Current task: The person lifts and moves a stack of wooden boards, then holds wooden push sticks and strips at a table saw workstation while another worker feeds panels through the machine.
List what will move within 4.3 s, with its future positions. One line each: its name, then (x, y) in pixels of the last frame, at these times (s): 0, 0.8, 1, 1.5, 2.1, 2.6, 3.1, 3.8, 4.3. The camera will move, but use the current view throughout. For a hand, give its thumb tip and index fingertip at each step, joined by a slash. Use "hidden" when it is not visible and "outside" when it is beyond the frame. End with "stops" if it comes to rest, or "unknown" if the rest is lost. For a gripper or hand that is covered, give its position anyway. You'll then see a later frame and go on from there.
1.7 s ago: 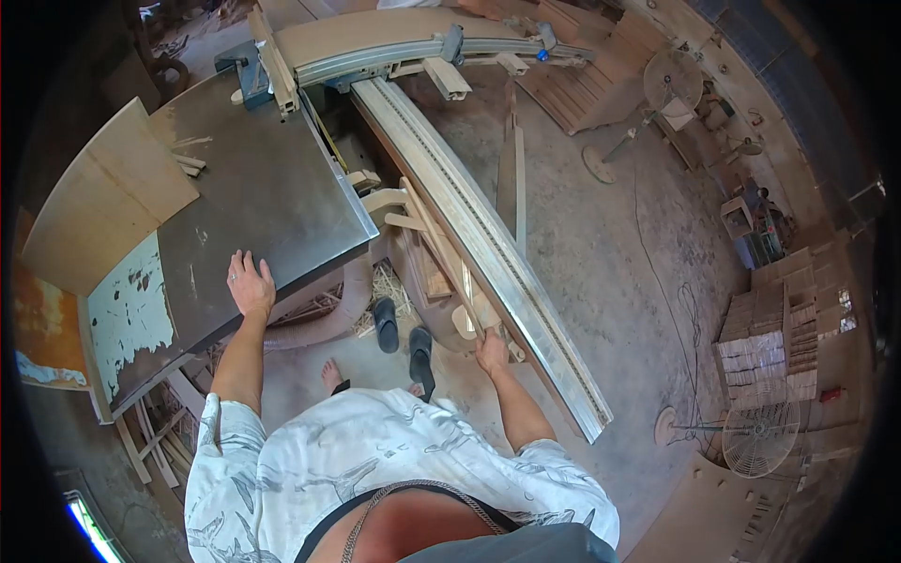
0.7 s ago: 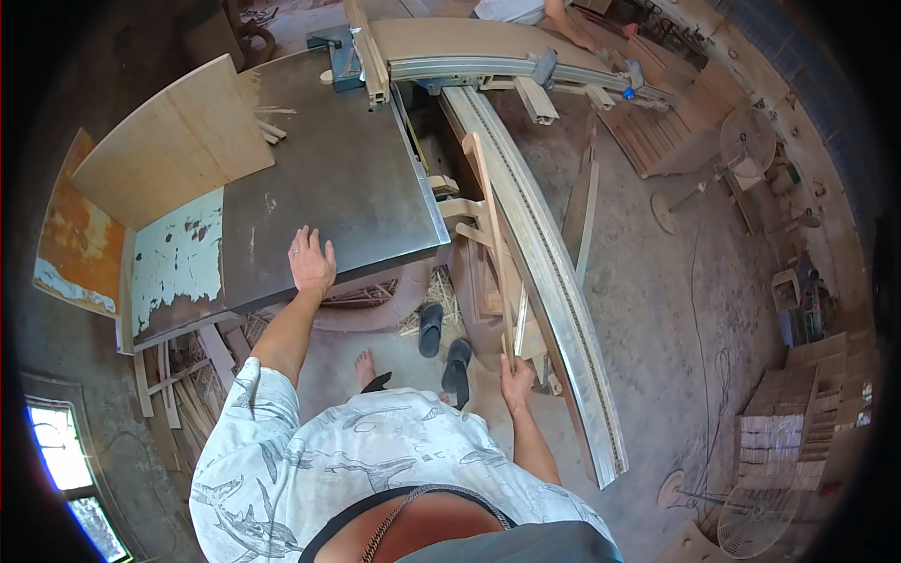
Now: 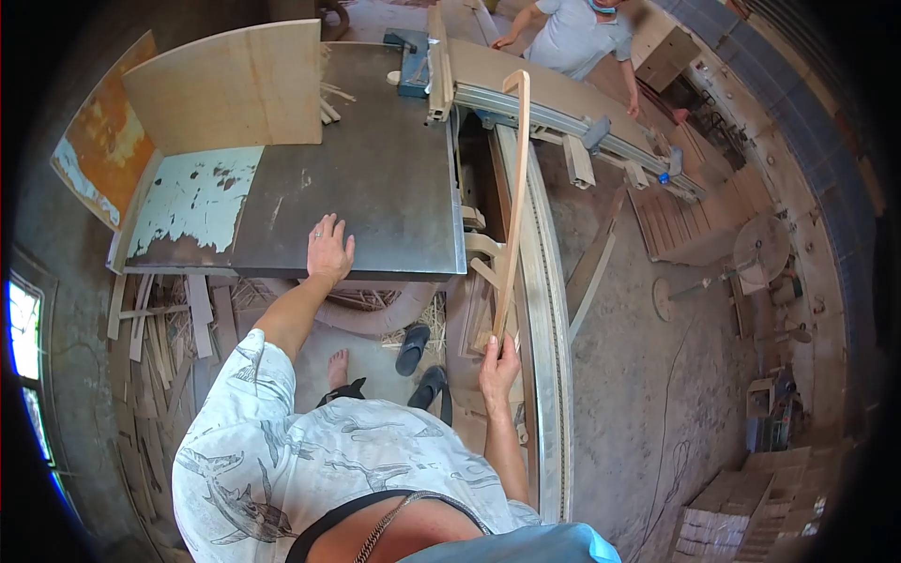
long hooked wooden push stick: (518, 204) (489, 125) (472, 112) (469, 101) (424, 126) (419, 202) (414, 231) (414, 233) (419, 238)
left hand: (351, 238)/(342, 220) (350, 236)/(341, 218) (349, 236)/(339, 217) (350, 235)/(340, 216) (350, 236)/(340, 217) (366, 357)/(366, 342) (322, 356)/(310, 354) (330, 306)/(329, 307) outside
right hand: (494, 336)/(494, 332) (495, 214)/(505, 192) (483, 182)/(490, 164) (481, 165)/(489, 146) (439, 243)/(448, 220) (453, 324)/(458, 301) (445, 348)/(451, 327) stops

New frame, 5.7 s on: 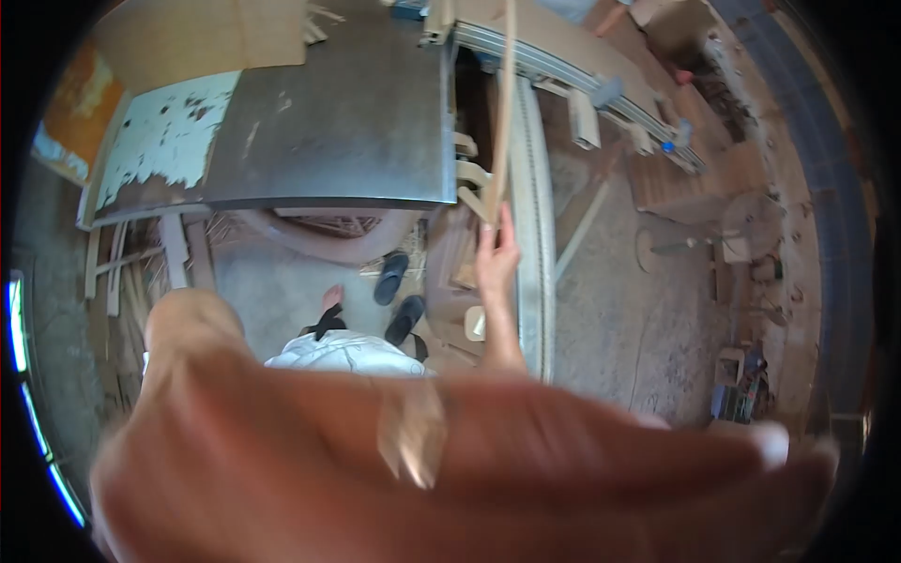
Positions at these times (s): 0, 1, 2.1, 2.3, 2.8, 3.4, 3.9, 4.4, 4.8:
long hooked wooden push stick: (505, 113) (455, 5) (467, 141) (475, 175) (493, 113) (360, 96) (319, 52) (381, 56) (503, 97)
thin straight wooden strip: hidden hidden (454, 129) (459, 168) (385, 190) (97, 199) (93, 160) (114, 138) (106, 145)
left hand: outside/(478, 557) (245, 316)/(243, 323) (435, 190)/(443, 217) (460, 208)/(473, 231) (363, 267)/(368, 266) (91, 265)/(100, 264) (77, 221)/(88, 222) (93, 193)/(97, 197) (69, 246)/(85, 253)
right hand: (488, 225)/(505, 206) (463, 57)/(472, 53) (466, 268)/(478, 244) (471, 316)/(484, 293) (477, 287)/(493, 261) (311, 278)/(340, 251) (267, 255)/(296, 227) (312, 260)/(345, 235) (466, 224)/(489, 202)

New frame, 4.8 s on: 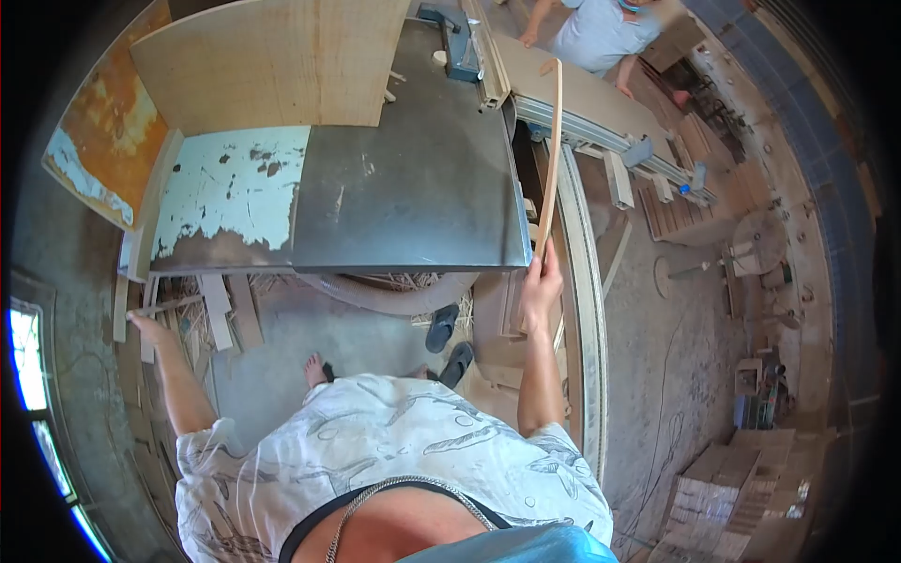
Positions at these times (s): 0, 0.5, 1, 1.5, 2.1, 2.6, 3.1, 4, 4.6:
long hooked wooden push stick: (553, 158) (534, 105) (530, 146) (539, 204) (568, 181) (481, 158) (449, 128) (532, 168) (555, 128)
thin straight wooden strip: hidden hidden (512, 142) (521, 198) (498, 246) (211, 264) (150, 237) (159, 200) (157, 206)
left hand: (132, 307)/(147, 313) (305, 419)/(307, 428) (363, 325)/(363, 336) (519, 256)/(519, 273) (502, 306)/(498, 312) (205, 347)/(214, 345) (135, 303)/(145, 300) (118, 265)/(131, 264) (313, 440)/(306, 447)
right hand: (537, 259)/(551, 241) (545, 166)/(550, 151) (538, 204)/(543, 186) (543, 305)/(551, 286) (556, 312)/(569, 290) (457, 306)/(476, 281) (424, 301)/(448, 274) (502, 302)/(520, 281) (561, 189)/(569, 173)

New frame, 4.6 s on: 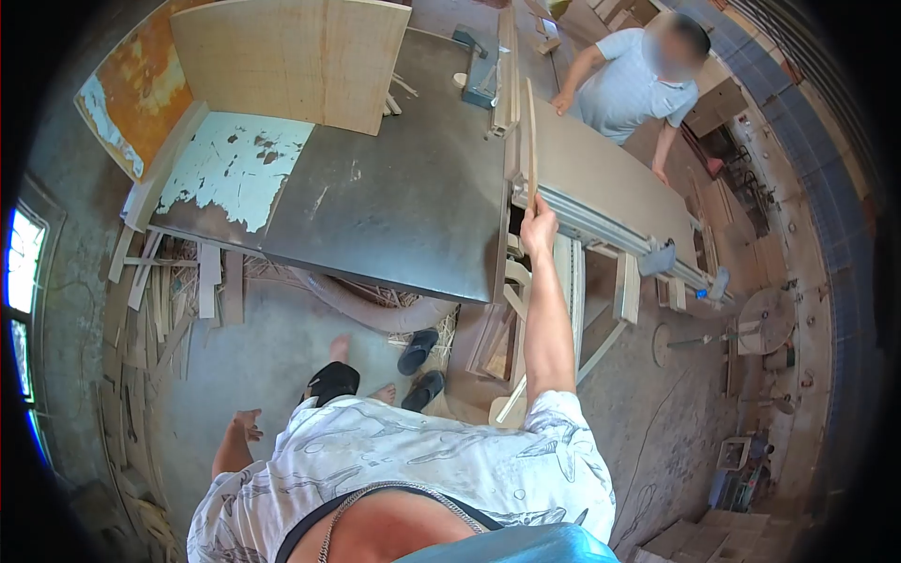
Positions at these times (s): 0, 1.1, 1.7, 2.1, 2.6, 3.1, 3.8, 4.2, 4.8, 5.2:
long hooked wooden push stick: (532, 145) (518, 281) (511, 226) (448, 212) (446, 210) (539, 266) (582, 198) (561, 238) (546, 353) (599, 319)
thin straight wooden strip: hidden (499, 278) (335, 258) (161, 235) (169, 188) (162, 187) stops
thin straight wooden strip: hidden hidden hidden hidden hidden hidden hidden (546, 232) (532, 324) (515, 360)
left hand: (260, 411)/(254, 418) (500, 318)/(504, 335) (284, 341)/(295, 337) (134, 307)/(144, 303) (128, 247)/(131, 250) (106, 260)/(124, 247) (248, 414)/(244, 419) (340, 370)/(334, 377) (522, 378)/(528, 381) (500, 421)/(498, 416)
right hand: (531, 207)/(542, 192) (493, 405)/(508, 386) (459, 372)/(482, 352) (384, 372)/(411, 350) (378, 383)/(408, 364) (461, 412)/(488, 395) (568, 276)/(580, 258) (548, 314)/(560, 298) (510, 460)/(524, 443) (532, 452)/(554, 437)

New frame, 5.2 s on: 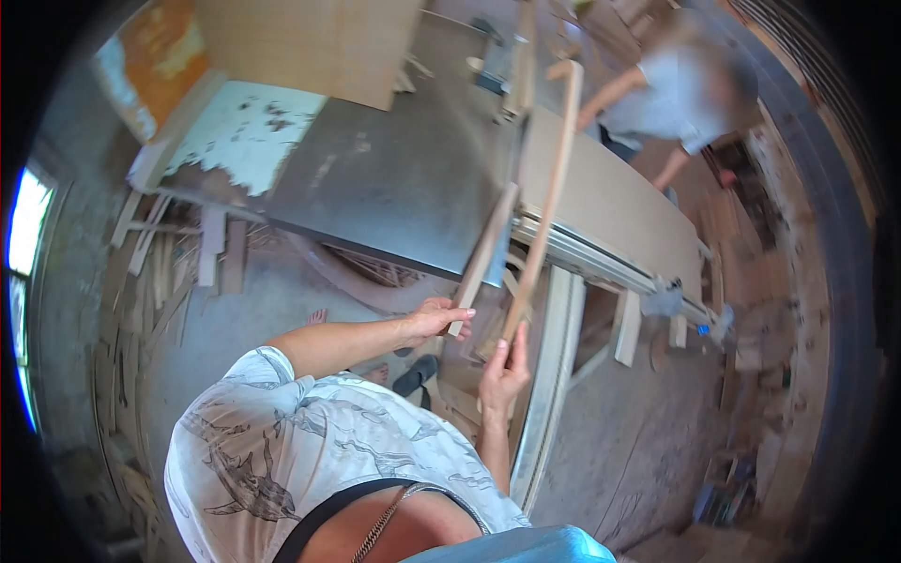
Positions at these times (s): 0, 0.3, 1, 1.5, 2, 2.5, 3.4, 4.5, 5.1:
long hooked wooden push stick: (553, 197) (516, 181) (435, 139) (471, 172) (561, 242) (589, 177) (544, 298) (472, 225) (446, 168)
thin straight wooden strip: (484, 256) (344, 237) (147, 178) (177, 143) (175, 146) (175, 146) (175, 146) (175, 146) hidden
thin straight wooden strip: hidden hidden hidden hidden hidden hidden (534, 276) (178, 240) (169, 159)
left hand: (470, 312)/(470, 315) (304, 298)/(315, 299) (123, 227)/(136, 228) (146, 191)/(142, 205) (117, 224)/(139, 216) (248, 405)/(243, 408) (507, 345)/(508, 356) (155, 315)/(166, 309) (136, 219)/(140, 224)
right hand: (503, 343)/(524, 324) (458, 332)/(482, 312) (366, 308)/(398, 289) (389, 340)/(421, 323) (491, 366)/(515, 350) (570, 256)/(583, 240) (502, 409)/(519, 391) (388, 382)/(420, 360) (358, 362)/(394, 342)

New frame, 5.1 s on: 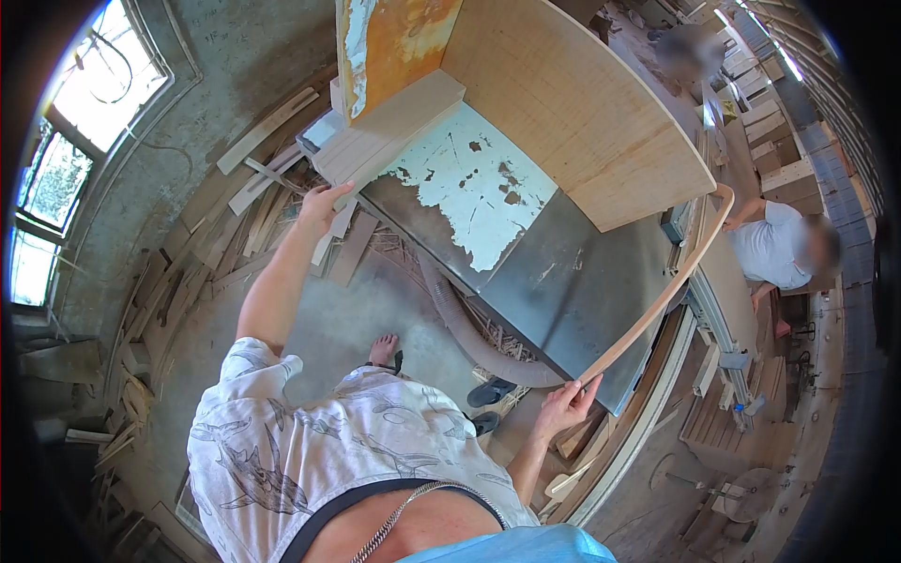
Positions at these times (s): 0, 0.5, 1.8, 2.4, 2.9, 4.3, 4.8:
long hooked wooden push stick: (669, 293) (686, 320) (682, 336) (646, 413) (699, 382) (698, 340) (705, 385)
thin straight wooden strip: hidden hidden (666, 321) (627, 389) (606, 387) (416, 141) (405, 134)
left hand: (350, 184)/(337, 186) (351, 158)/(333, 179) (530, 386)/(514, 381) (623, 423)/(615, 435) (585, 436)/(576, 432) (371, 155)/(339, 174) (367, 313)/(350, 321)
right hand: (577, 383)/(601, 375) (592, 410)/(614, 402) (653, 385)/(664, 375) (591, 488)/(605, 478) (611, 471)/(630, 463) (603, 428)/(625, 420) (655, 442)/(669, 433)

